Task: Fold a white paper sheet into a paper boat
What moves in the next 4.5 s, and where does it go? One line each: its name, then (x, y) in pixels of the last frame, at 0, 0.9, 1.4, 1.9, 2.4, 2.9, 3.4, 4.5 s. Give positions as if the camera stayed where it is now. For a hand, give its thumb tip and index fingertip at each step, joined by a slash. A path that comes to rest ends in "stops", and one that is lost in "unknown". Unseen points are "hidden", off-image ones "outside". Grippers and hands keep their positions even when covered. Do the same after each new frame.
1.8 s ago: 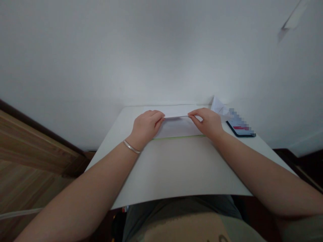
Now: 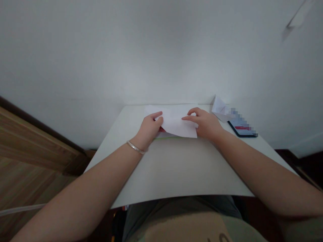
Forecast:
white folded paper sheet: (177, 122) (178, 130) (178, 131) (180, 132) (180, 133) (182, 127) (182, 126) (174, 122)
left hand: (164, 118)/(163, 113) (172, 130)/(170, 120) (172, 135)/(174, 126) (173, 141)/(178, 130) (170, 141)/(178, 131) (170, 141)/(176, 135) (174, 138)/(175, 137) (167, 123)/(162, 109)
right hand: (193, 127)/(183, 120) (189, 138)/(185, 137) (194, 137)/(189, 137) (190, 133)/(184, 132) (191, 136)/(187, 135) (186, 126)/(186, 128) (186, 124)/(187, 126) (186, 137)/(184, 140)

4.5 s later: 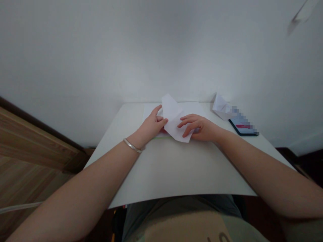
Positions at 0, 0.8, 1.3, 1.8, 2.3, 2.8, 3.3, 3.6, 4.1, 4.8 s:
white folded paper sheet: (175, 120) (172, 82) (183, 119) (182, 119) (181, 121) (176, 123) (176, 121) (177, 119) stops
left hand: (167, 120)/(162, 107) (164, 111)/(161, 111) (168, 129)/(171, 127) (168, 130)/(169, 126) (170, 127)/(168, 128) (168, 135)/(172, 137) (168, 134)/(168, 137) (169, 132)/(169, 135) (171, 128)/(170, 131) (171, 129)/(174, 131)
right hand: (187, 136)/(185, 138) (192, 116)/(190, 108) (192, 113)/(191, 107) (194, 118)/(191, 106) (188, 118)/(184, 112) (188, 140)/(183, 142) (187, 130)/(191, 133) (185, 122)/(190, 127) (184, 121)/(188, 122) (183, 120)/(187, 120)

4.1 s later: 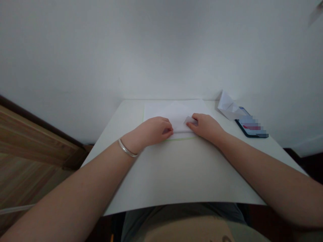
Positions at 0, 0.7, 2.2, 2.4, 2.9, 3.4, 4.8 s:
left hand: (172, 132)/(171, 134) (172, 132)/(176, 134) (170, 133)/(175, 135) (170, 133)/(175, 135) (170, 133)/(177, 134) (172, 128)/(181, 128) (179, 128)/(183, 129)

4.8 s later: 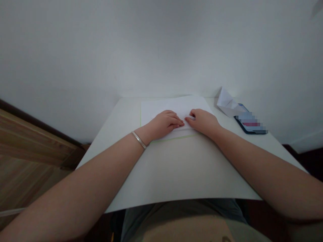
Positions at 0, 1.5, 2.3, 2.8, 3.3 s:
right hand: (186, 118)/(190, 118) (187, 118)/(191, 118) (188, 118)/(190, 116) (189, 127)/(178, 129) (189, 130)/(182, 136)

